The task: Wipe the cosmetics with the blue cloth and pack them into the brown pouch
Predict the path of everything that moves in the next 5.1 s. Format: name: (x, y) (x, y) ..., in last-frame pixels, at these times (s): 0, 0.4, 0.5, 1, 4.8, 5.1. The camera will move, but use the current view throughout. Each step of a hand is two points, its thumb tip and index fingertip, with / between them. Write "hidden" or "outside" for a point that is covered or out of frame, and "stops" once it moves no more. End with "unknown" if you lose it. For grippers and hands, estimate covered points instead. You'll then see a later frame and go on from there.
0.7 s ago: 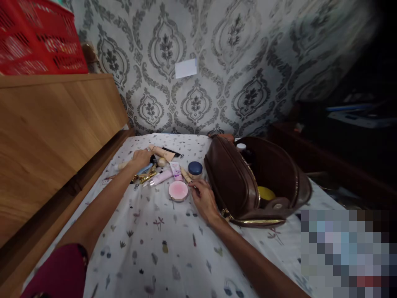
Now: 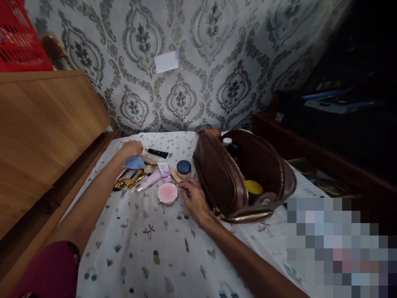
blue cloth: (135, 163) (138, 167) (139, 168) (146, 176) hidden (162, 206)
black tube with silver cap: (159, 153) (162, 156) (163, 153) (148, 153) (173, 180) (170, 180)
peach cosmetic tube: (147, 156) (139, 158) stops
left hand: (144, 153)/(142, 148) (159, 157)/(157, 151) (159, 156)/(158, 151) (153, 156)/(150, 156) unknown
right hand: (183, 189)/(177, 188) (183, 190)/(177, 188) (183, 190)/(176, 188) (179, 188)/(175, 187) (176, 212)/(171, 208) (177, 209)/(178, 198)

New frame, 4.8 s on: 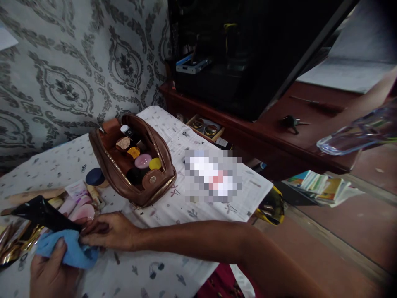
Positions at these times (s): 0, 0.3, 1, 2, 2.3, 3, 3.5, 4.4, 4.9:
blue cloth: hidden (69, 245) (69, 245) (53, 257) (55, 255) (59, 258) (64, 282) (59, 270) (68, 264)
black tube with silver cap: (51, 217) (57, 215) (97, 213) (89, 221) (89, 222) (86, 228) (88, 229) (86, 235) (90, 221)
right hand: (69, 249)/(79, 239) (75, 242)/(85, 222) (85, 218)/(89, 219) (72, 232)/(82, 219) (71, 234)/(82, 222) (69, 243)/(80, 230) (67, 251)/(78, 230) (67, 247)/(87, 235) (66, 249)/(89, 234)

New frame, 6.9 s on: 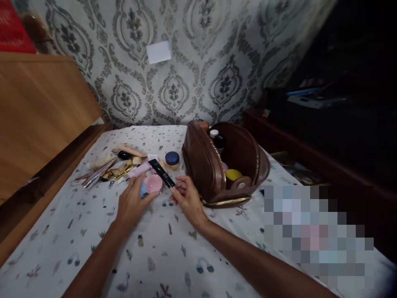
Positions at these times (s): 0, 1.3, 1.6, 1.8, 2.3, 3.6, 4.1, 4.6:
blue cloth: (143, 189) (129, 186) (139, 201) (162, 205) (216, 214) (206, 213) stops
black tube with silver cap: (164, 175) (147, 195) (153, 198) (188, 196) (276, 204) (252, 135) (245, 127) (242, 126)
left hand: (155, 188)/(147, 174) (137, 178)/(135, 179) (143, 174)/(141, 176) (170, 167)/(160, 173) (221, 173)/(207, 181) (217, 215)/(223, 204) (215, 217)/(218, 206) (215, 217)/(219, 205)
right hand: (170, 189)/(176, 181) (157, 208)/(159, 204) (166, 208)/(160, 200) (233, 208)/(218, 191) (357, 207)/(373, 188) (267, 129)/(258, 128) (261, 117)/(251, 118) (254, 116)/(243, 120)

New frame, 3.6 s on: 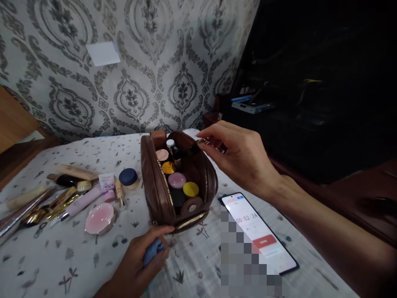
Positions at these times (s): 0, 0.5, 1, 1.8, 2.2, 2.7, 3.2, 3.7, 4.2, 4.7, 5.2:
black tube with silver cap: (190, 150) (185, 140) (184, 139) (173, 145) (171, 143) (169, 141) (167, 147) (167, 147) (167, 147) (169, 147) (170, 148)
left hand: (167, 249)/(174, 231) (166, 250)/(172, 231) (166, 250)/(172, 231) (167, 249)/(172, 231) (165, 251)/(170, 231) (166, 251)/(172, 232) (169, 249)/(172, 231) (167, 251)/(169, 237) (169, 249)/(172, 228) stops
right hand: (203, 143)/(195, 142) (197, 130)/(189, 131) (192, 128)/(185, 132) (175, 140)/(165, 142) (170, 136)/(162, 137) (173, 140)/(165, 141) (166, 159)/(167, 168) (140, 208)/(141, 208) (177, 148)/(167, 138) (176, 147)/(171, 142) (175, 147)/(173, 147)

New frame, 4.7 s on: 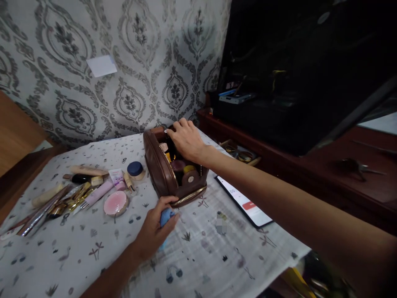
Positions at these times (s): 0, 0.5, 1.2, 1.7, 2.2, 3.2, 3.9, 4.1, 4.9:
blue cloth: (166, 218) (167, 218) (163, 220) (96, 201) (103, 207) (102, 207) (123, 202) (120, 203) (113, 202)
round pink compact: (116, 204) (116, 204) (116, 204) (116, 204) (116, 204) (118, 212) (128, 213) (125, 213) (119, 214)
left hand: (177, 213)/(177, 201) (178, 214)/(177, 201) (174, 212)/(174, 200) (109, 189)/(104, 182) (102, 189)/(107, 185) (98, 191)/(105, 190) (126, 200)/(125, 190) (125, 198)/(122, 189) (118, 193)/(117, 193)
right hand: (175, 136)/(170, 134) (173, 136)/(172, 137) (174, 142)/(165, 134) (119, 208)/(115, 197) (131, 203)/(124, 192) (117, 227)/(120, 198) (122, 228)/(125, 198) (119, 230)/(125, 198) (117, 231)/(126, 202)

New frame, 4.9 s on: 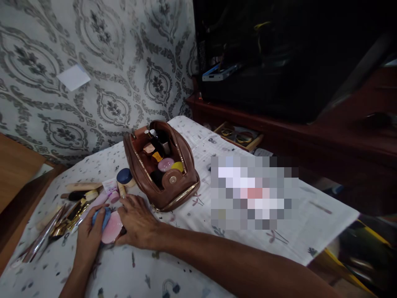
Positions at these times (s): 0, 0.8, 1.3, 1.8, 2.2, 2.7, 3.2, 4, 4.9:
blue cloth: (102, 218) (99, 217) (97, 229) (95, 228) (94, 227) (91, 227) (55, 228) (74, 201) (99, 242)
round pink compact: (112, 228) (108, 227) (104, 228) (100, 233) (100, 231) (104, 231) (106, 228) (105, 226) hidden
small cream-gold jar: (91, 195) (91, 195) (91, 195) (91, 195) (91, 195) (91, 195) (91, 195) (85, 196) (110, 230)
left hand: (105, 208)/(108, 207) (100, 208)/(104, 206) (95, 208)/(101, 205) unknown
right hand: (111, 248)/(118, 214) (111, 245)/(111, 216) (107, 243)/(106, 216) (105, 248)/(98, 215) (109, 242)/(103, 214) (115, 238)/(107, 215) (111, 243)/(111, 215) (107, 241)/(107, 214) (116, 236)/(106, 230)

